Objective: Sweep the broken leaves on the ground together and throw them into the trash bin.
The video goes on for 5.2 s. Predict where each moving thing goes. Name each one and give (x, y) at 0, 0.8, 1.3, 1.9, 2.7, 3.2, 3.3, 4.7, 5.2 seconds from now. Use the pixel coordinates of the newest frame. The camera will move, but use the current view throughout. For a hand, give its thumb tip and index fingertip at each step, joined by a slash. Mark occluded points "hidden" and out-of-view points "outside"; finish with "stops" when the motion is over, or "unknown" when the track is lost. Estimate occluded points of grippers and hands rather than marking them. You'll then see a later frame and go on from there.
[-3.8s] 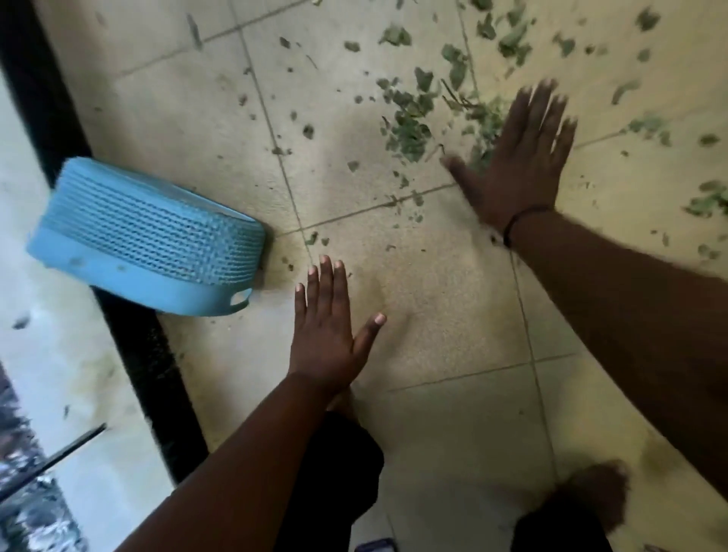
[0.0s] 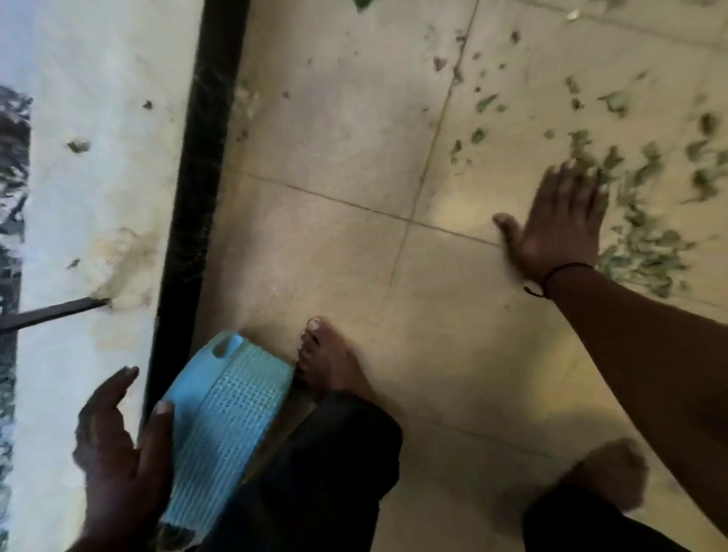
light blue plastic basket: (222, 427) (193, 406) (193, 406) (193, 406) hidden hidden hidden hidden hidden
pile of broken green leaves: (643, 233) (643, 233) (643, 233) (643, 233) (643, 233) (643, 233) (667, 195) (711, 86) outside
left hand: (320, 322)/(317, 321) (582, 382)/(557, 312) outside (577, 371)/(583, 312) (668, 350)/(701, 297) (690, 306)/(710, 249) (687, 292)/(702, 230) (581, 208)/(555, 123) outside/(636, 75)
right hand: (499, 214)/(553, 173) (711, 329)/(714, 271) outside (657, 492)/(664, 510) outside (705, 286)/outside (700, 290)/outside (661, 95)/outside outside

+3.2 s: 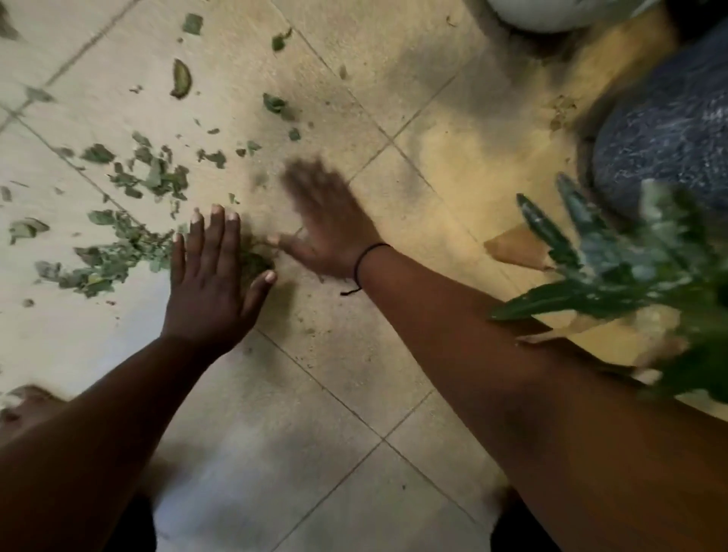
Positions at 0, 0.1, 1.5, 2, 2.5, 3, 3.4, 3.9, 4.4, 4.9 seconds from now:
pile of broken green leaves: (131, 239) (134, 242) (35, 151) (21, 126) (21, 126) (32, 124) (10, 135) outside (44, 166) (44, 166)
left hand: (270, 270)/(229, 215) (247, 272)/(200, 218) (68, 358)/outside outside (53, 216)/outside (8, 66)/outside outside outside outside outside
right hand: (272, 232)/(286, 168) (264, 247)/(274, 188) outside/(78, 108) outside/(205, 286) (222, 140)/(263, 42) (34, 117)/(40, 35) (263, 162)/(309, 80) outside outside outside

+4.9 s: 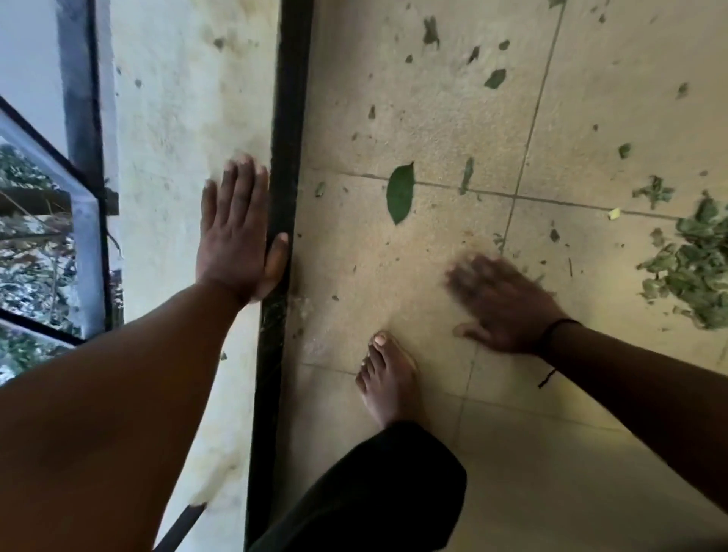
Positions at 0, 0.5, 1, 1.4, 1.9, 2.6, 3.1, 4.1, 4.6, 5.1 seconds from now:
pile of broken green leaves: (694, 264) (694, 264) (694, 264) (694, 264) (694, 264) (694, 264) (723, 232) (679, 223) (643, 217) (607, 222)
large oval green leaf: (399, 192) (408, 184) (540, 188) (651, 191) (651, 191) (651, 191) (651, 191) hidden hidden hidden
left hand: (284, 234)/(255, 165) (297, 243)/(261, 169) (300, 239)/(261, 166) (300, 241)/(259, 166) (301, 239)/(260, 167) (297, 245)/(246, 170) (462, 252)/(422, 186) outside/(727, 171) outside/(677, 173) outside/(645, 181)
right hand: (456, 323)/(455, 271) (358, 253)/(373, 195) (411, 195)/(473, 147) (323, 266)/(341, 208) (496, 228)/(553, 182) (486, 290)/(497, 232) (638, 329)/(717, 267) (719, 261)/outside (656, 231)/(676, 177) (632, 214)/(631, 193)

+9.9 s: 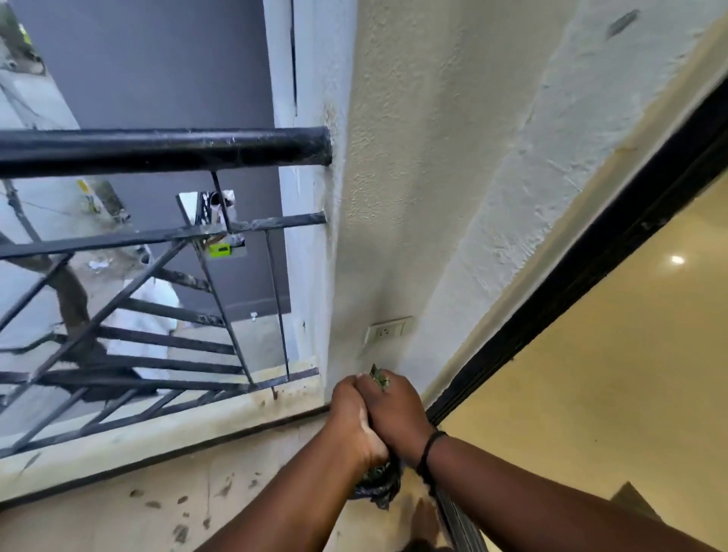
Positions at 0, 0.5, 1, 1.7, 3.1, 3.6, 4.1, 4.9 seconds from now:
pile of broken green leaves: (378, 382) (367, 436) (365, 453) stops
left hand: (360, 381)/(375, 384) (356, 451)/(366, 450) (327, 459)/(346, 469) outside unknown
right hand: (362, 379)/(359, 404) (351, 446)/(350, 464) (379, 420)/(384, 439) outside unknown

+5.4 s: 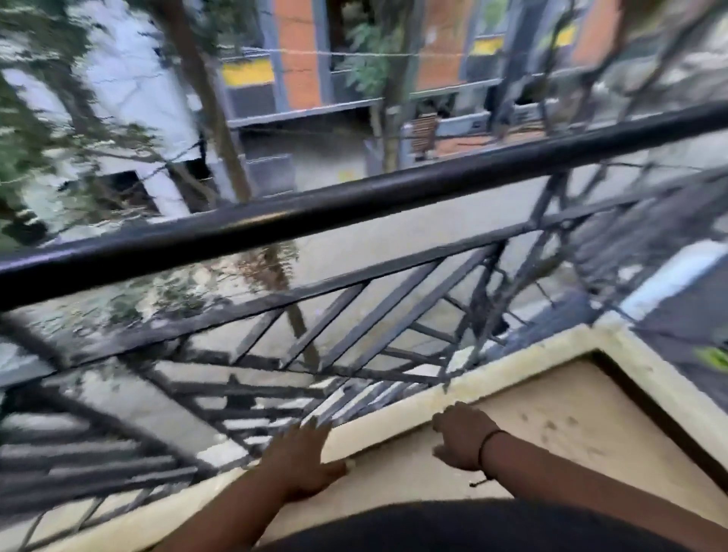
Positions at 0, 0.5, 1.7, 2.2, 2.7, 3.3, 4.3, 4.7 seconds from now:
left hand: (360, 463)/(331, 417) (439, 539)/(440, 461) outside outside/(511, 524) outside outside outside outside
right hand: (434, 445)/(435, 422) outside outside outside outside outside outside outside

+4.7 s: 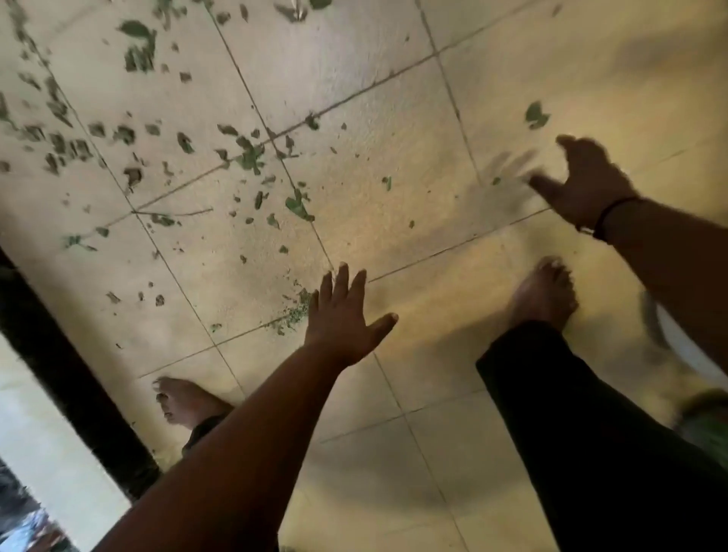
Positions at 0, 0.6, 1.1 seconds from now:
left hand: (395, 312)/(360, 264) (276, 274)/(238, 248) (229, 314)/(203, 291)
right hand: (519, 176)/(563, 143) (317, 212)/(328, 176) (342, 401)/(316, 389)

